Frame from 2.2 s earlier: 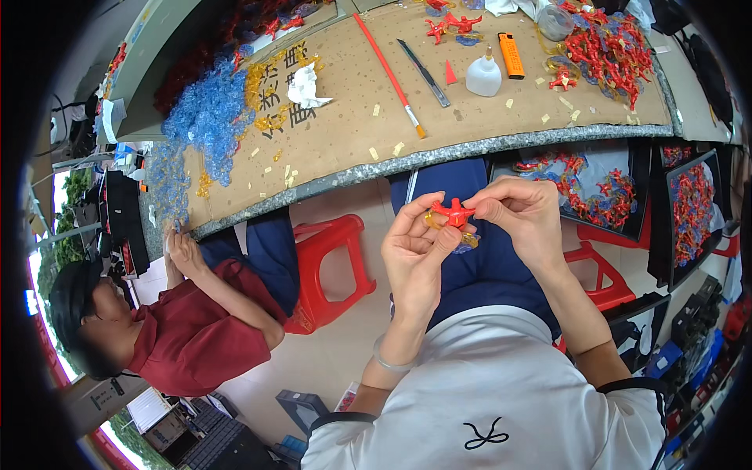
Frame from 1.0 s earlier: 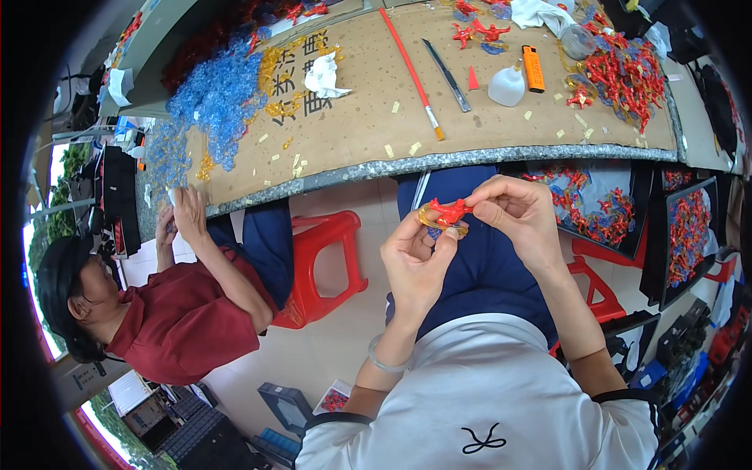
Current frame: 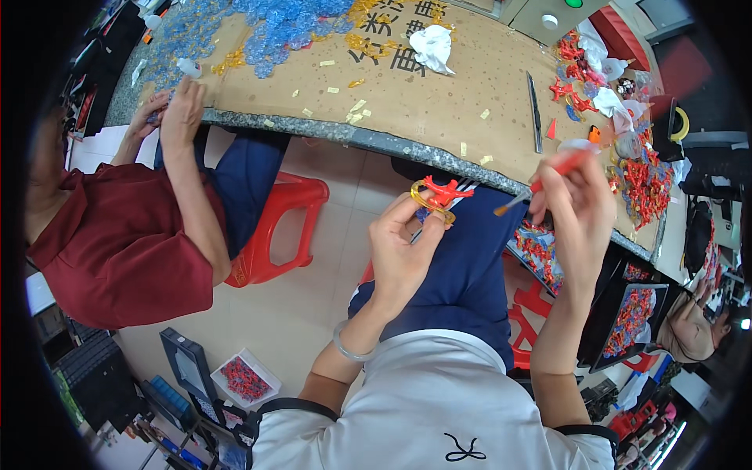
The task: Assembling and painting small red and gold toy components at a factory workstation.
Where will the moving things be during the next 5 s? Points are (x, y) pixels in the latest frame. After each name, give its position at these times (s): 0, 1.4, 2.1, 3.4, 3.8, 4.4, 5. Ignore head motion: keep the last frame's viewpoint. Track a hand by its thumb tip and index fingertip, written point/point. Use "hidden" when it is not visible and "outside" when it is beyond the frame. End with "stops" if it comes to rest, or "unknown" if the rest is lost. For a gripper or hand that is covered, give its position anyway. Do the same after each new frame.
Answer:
red, gold and blue plastic toy: (439, 196) (474, 209) (484, 223) (492, 238) (488, 234) (493, 236) (500, 238)
red-handled paintbrush: (566, 164) (630, 267) (635, 214) (583, 248) (579, 250) (577, 244) (587, 248)
left hand: (438, 213)/(445, 195) (469, 228)/(471, 210) (475, 240)/(478, 228) (482, 249)/(495, 239) (481, 247)/(480, 229) (484, 252)/(484, 235) (510, 260)/(511, 235)
right hand: (545, 173)/(548, 167) (536, 242)/(549, 231) (545, 213)/(552, 201) (510, 219)/(532, 225) (510, 221)/(537, 225) stops

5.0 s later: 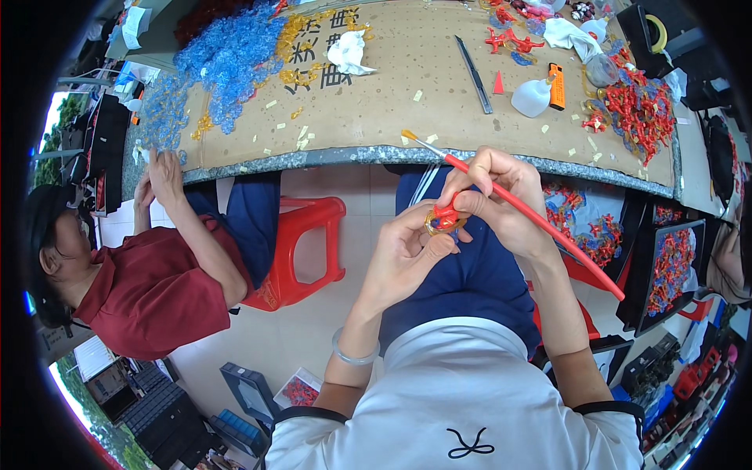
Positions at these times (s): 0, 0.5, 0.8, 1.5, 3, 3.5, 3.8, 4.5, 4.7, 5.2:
red, gold and blue plastic toy: (443, 219) (443, 215) (441, 214) (403, 204) (418, 197) (417, 199) (418, 199) (420, 200) (419, 200) (428, 193)
red-handled paintbrush: (519, 207) (526, 198) (520, 194) (438, 81) (434, 69) stops
white glue squeeze bottle: (531, 98) (531, 98) (531, 98) (531, 98) (501, 233) (498, 236) (499, 237) (501, 241) (501, 240) (535, 100)
left hand: (455, 240)/(463, 212) (454, 230)/(460, 206) (454, 230)/(428, 194) (416, 218)/(396, 184) (431, 212)/(419, 175) (430, 211)/(417, 176) (431, 211)/(419, 174) (432, 215)/(420, 178) (432, 214)/(419, 178) (435, 208)/(410, 175)
right hand: (454, 194)/(484, 195) (452, 189)/(482, 183) (451, 186)/(479, 181) (432, 105)/(460, 121) (487, 249)/(505, 210) (487, 249)/(503, 211) (492, 251)/(504, 214) (494, 252)/(506, 216) (493, 252)/(507, 213) (526, 105)/(535, 89)

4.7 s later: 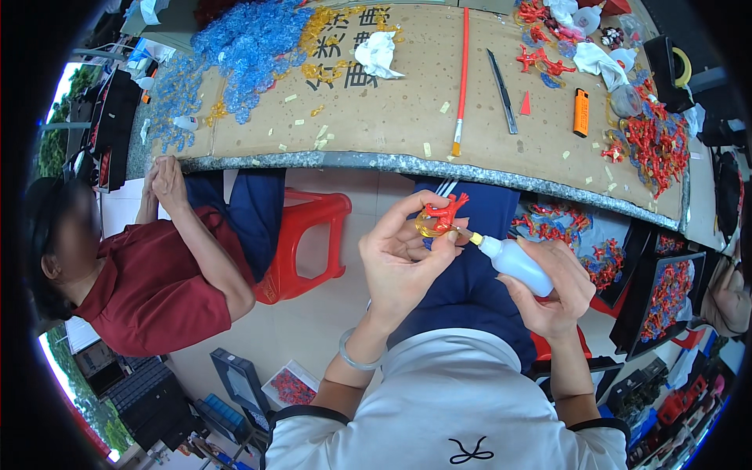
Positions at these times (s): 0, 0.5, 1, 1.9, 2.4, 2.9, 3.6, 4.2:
red, gold and blue plastic toy: (441, 217) (452, 212) (479, 233) (480, 243) (481, 234) (485, 212) stops
white glue squeeze bottle: (517, 266) (560, 124) stops
left hand: (452, 233)/(443, 196) (457, 229)/(435, 192) (480, 250)/(463, 201) (486, 251)/(487, 211) (488, 245)/(483, 198) (473, 224)/(471, 208) (471, 230)/(472, 224) (469, 230)/(469, 224)
right hand: (507, 276)/(526, 240) (550, 127)/(562, 112) (493, 232)/(493, 216) (489, 239)/(495, 226) (494, 232)/(496, 219) (500, 220)/(499, 200) (499, 226)/(497, 208) (497, 226)/(495, 209)

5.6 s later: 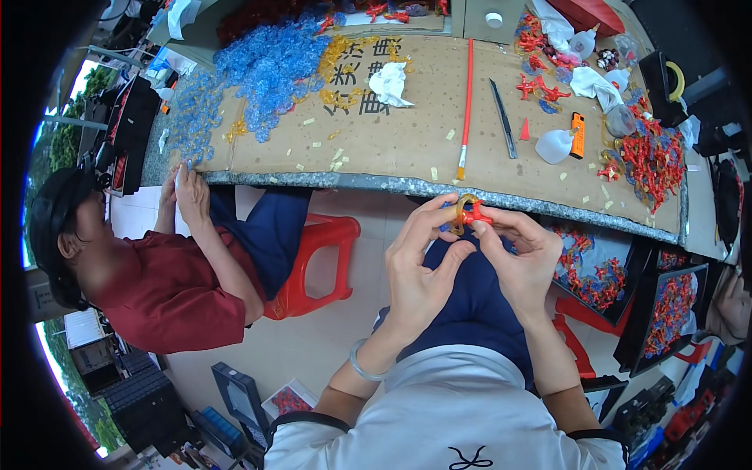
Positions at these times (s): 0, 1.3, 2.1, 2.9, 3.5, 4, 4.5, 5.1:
red, gold and blue plastic toy: (469, 216) (478, 235) (468, 240) (444, 250) (449, 253) (465, 262) (468, 266) (493, 322)
left hand: (469, 239)/(458, 209) (465, 243)/(463, 223) (456, 254)/(454, 236) (438, 261)/(435, 250) (442, 266)/(437, 255) (456, 270)/(453, 254) (458, 275)/(455, 260) (482, 333)/(484, 316)
right hand: (481, 226)/(483, 206) (477, 247)/(497, 241) (462, 252)/(482, 247) (448, 253)/(456, 253) (456, 252)/(461, 254) (469, 265)/(477, 264) (468, 270)/(479, 269) (494, 330)/(501, 333)

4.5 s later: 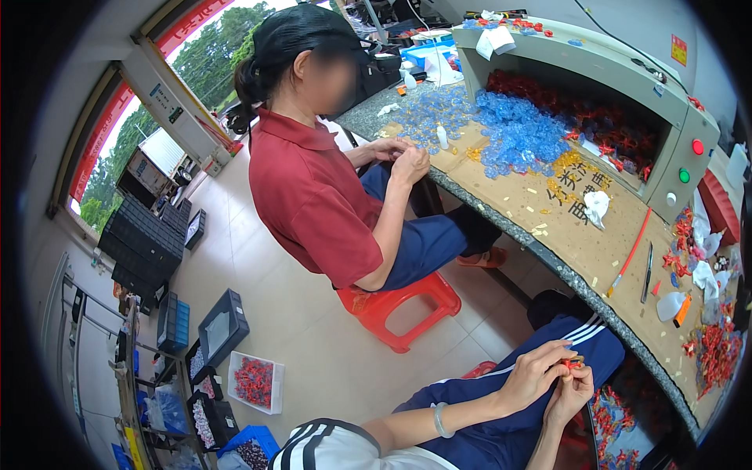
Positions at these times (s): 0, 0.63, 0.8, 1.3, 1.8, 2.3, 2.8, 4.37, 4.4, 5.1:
red, gold and blue plastic toy: (572, 365) (571, 414) (578, 416) (564, 411) (565, 413) (566, 425) (575, 424) (577, 416) stops
left hand: (564, 366)/(571, 352) (558, 418)/(571, 402) (566, 417)/(580, 401) (561, 413)/(569, 400) (563, 416)/(572, 404) (567, 429)/(572, 417) (565, 423)/(576, 410) (565, 416)/(575, 405) stops
right hand: (568, 370)/(572, 377) (563, 424)/(567, 428) (571, 421)/(573, 431) (557, 420)/(561, 424) (556, 421)/(561, 428) (559, 432)/(566, 440) (567, 431)/(569, 441) (570, 424)/(573, 432) stops

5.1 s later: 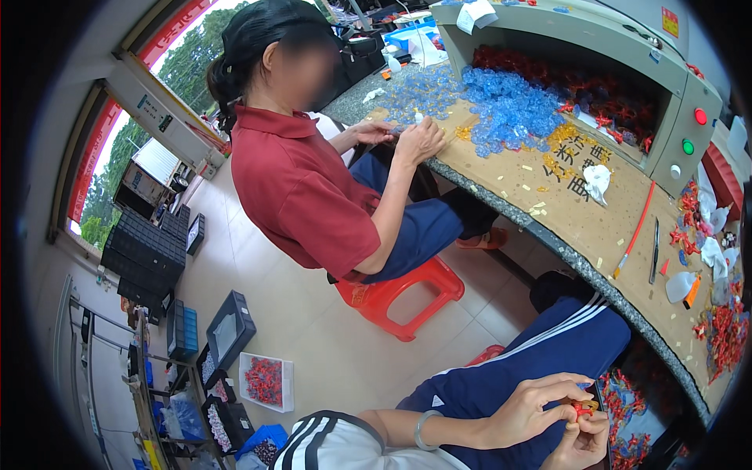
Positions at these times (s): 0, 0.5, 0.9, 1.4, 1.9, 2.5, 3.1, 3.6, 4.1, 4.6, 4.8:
red, gold and blue plastic toy: (583, 409) (582, 408) (583, 407) (584, 406) (584, 406) (583, 406) (578, 407) (568, 397) stops
left hand: (571, 410)/(581, 397) (571, 409)/(583, 396) (572, 409)/(583, 395) (570, 407)/(582, 394) (571, 407)/(583, 394) (568, 408)/(581, 395) (564, 409)/(576, 395) (565, 399)/(573, 385) (569, 389)/(575, 375) (568, 394)/(575, 380) (568, 396)/(574, 381)
right hand: (574, 418)/(579, 426) (575, 418)/(579, 425) (577, 417)/(581, 423) (576, 415)/(581, 422) (576, 416)/(580, 423) (574, 415)/(580, 423) (570, 418)/(574, 424) (563, 407)/(571, 412) (565, 396)/(572, 401) (562, 401)/(568, 406) (561, 403)/(567, 410)

